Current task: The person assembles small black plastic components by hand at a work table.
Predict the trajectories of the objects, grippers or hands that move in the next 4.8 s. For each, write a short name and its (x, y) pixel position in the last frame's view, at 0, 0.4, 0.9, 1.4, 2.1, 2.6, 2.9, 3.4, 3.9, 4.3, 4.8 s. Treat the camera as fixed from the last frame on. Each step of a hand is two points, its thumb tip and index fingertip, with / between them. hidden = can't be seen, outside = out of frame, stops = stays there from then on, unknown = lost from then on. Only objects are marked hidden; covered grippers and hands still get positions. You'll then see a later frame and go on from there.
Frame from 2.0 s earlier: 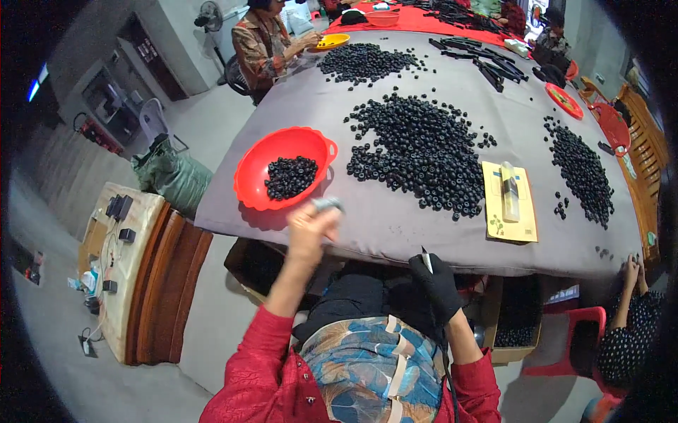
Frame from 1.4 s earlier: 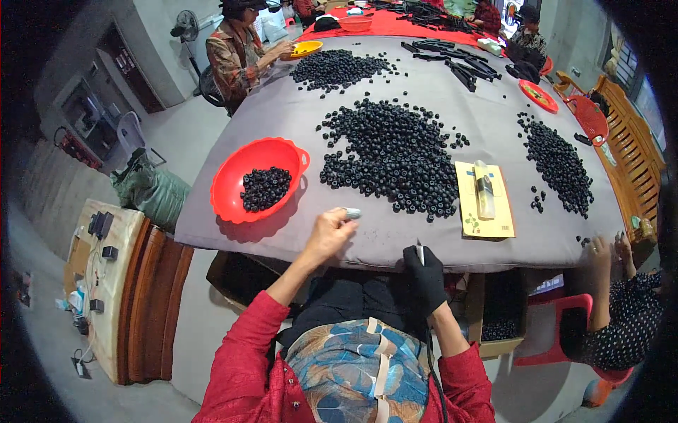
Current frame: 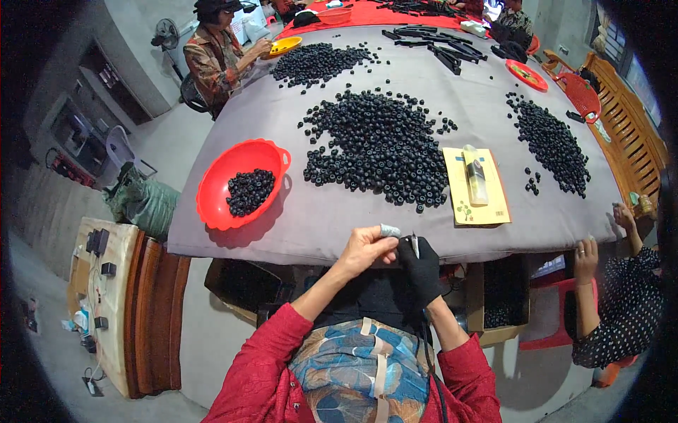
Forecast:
small silver craft knife: (415, 245) (399, 257) (390, 266) (396, 266) (384, 271) (376, 273) (376, 273) (375, 271) (375, 271) (374, 269) (376, 265)
small black plastic ring: hidden (386, 249) (379, 261) (371, 263) stops
left hand: (393, 239)/(398, 238) (383, 249)/(385, 247) (373, 264)/(377, 261) (368, 268)/(372, 264) stops
right hand: (404, 245)/(402, 246) (388, 260)/(392, 252) (375, 279)/(379, 263) (375, 284)/(384, 265) (380, 283)/(381, 266) (376, 287)/(374, 268) (375, 289)/(374, 267) (374, 292)/(373, 267) (374, 290)/(369, 270) (374, 287)/(369, 272) (370, 293)/(375, 268)

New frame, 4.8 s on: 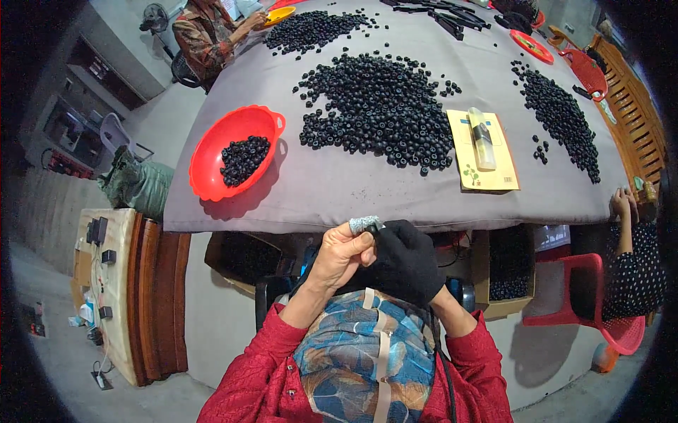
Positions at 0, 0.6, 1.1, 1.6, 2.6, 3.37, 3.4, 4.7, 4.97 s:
small silver craft knife: (378, 231) (396, 223) (387, 232) (379, 233) (429, 201) (416, 212) (414, 214) (398, 223) (395, 226)
left hand: (370, 235)/(376, 227) (375, 238)/(381, 234) (367, 230)/(373, 226) (363, 228)/(371, 224) (414, 174)/(411, 167) (398, 206)/(404, 204) (400, 212)/(406, 211) (378, 235)/(384, 235) (376, 238)/(381, 239)
right hand: (373, 261)/(377, 233) (381, 254)/(381, 232) (378, 259)/(379, 232) (373, 262)/(374, 236) (420, 214)/(421, 205) (408, 211)/(413, 204) (404, 214)/(409, 206) (388, 233)/(388, 221) (387, 235)/(384, 224)

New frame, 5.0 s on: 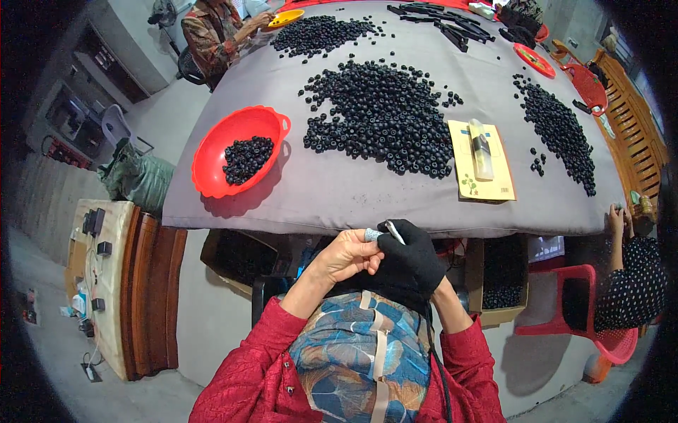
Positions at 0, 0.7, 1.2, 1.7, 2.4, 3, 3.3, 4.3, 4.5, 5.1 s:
small silver craft knife: (394, 232) (402, 215) (382, 233) (381, 234) (378, 233) (375, 233) (378, 231) (396, 229) stops
left hand: (375, 242)/(380, 243) (369, 228)/(375, 226) (367, 226)/(370, 224) (367, 227)/(370, 228) (367, 228)/(373, 228) (367, 232)/(375, 228) (370, 233)/(378, 229) (376, 234)/(380, 233) (373, 231)/(376, 235) (371, 232)/(375, 234)
right hand: (386, 240)/(383, 229) (399, 225)/(396, 215) (378, 257)/(378, 236) (375, 259)/(377, 234) (375, 259)/(373, 238) (376, 259)/(374, 237) (375, 260)/(377, 236) (381, 248)/(380, 234) (379, 247)/(379, 240) (383, 239)/(382, 236)

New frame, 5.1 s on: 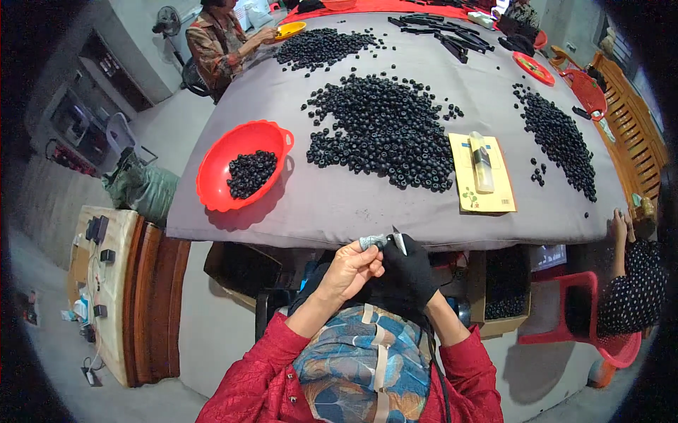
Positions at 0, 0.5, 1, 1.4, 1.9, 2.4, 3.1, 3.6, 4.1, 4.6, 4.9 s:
small silver craft knife: (399, 242) (391, 243) (381, 254) (381, 254) (390, 251) (407, 244) (413, 236) (414, 235) (415, 234) (405, 239) (401, 245)
left hand: (373, 246)/(377, 247) (363, 241)/(369, 237) (365, 243)/(371, 242) (366, 245)/(373, 241) (371, 248)/(378, 242) (312, 214)/(314, 203) (397, 193)/(394, 185) (401, 188)/(401, 185) (388, 206)/(384, 198) (392, 231)/(389, 228) (388, 238)/(384, 234)
right hand: (385, 252)/(384, 250) (387, 259)/(388, 245) (379, 268)/(378, 251) (378, 271)/(378, 252) (377, 270)/(382, 249) (394, 248)/(395, 249) (399, 241)/(401, 241) (399, 242)/(406, 240) (399, 246)/(402, 240) (394, 240)/(394, 237) (389, 248)/(391, 243)

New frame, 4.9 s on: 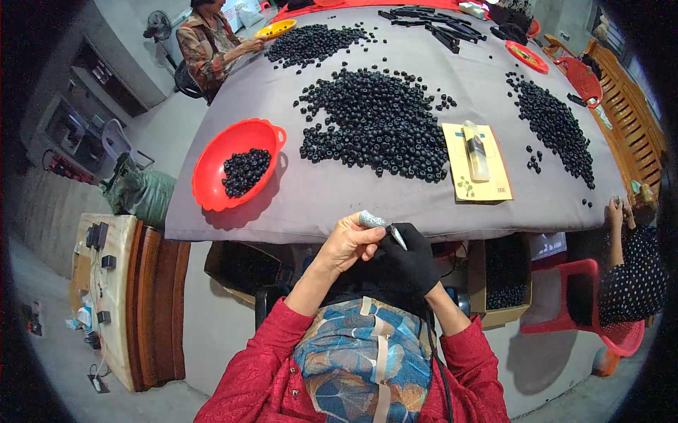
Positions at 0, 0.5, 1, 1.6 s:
small silver craft knife: (397, 237) (403, 234) (384, 235) (380, 234)

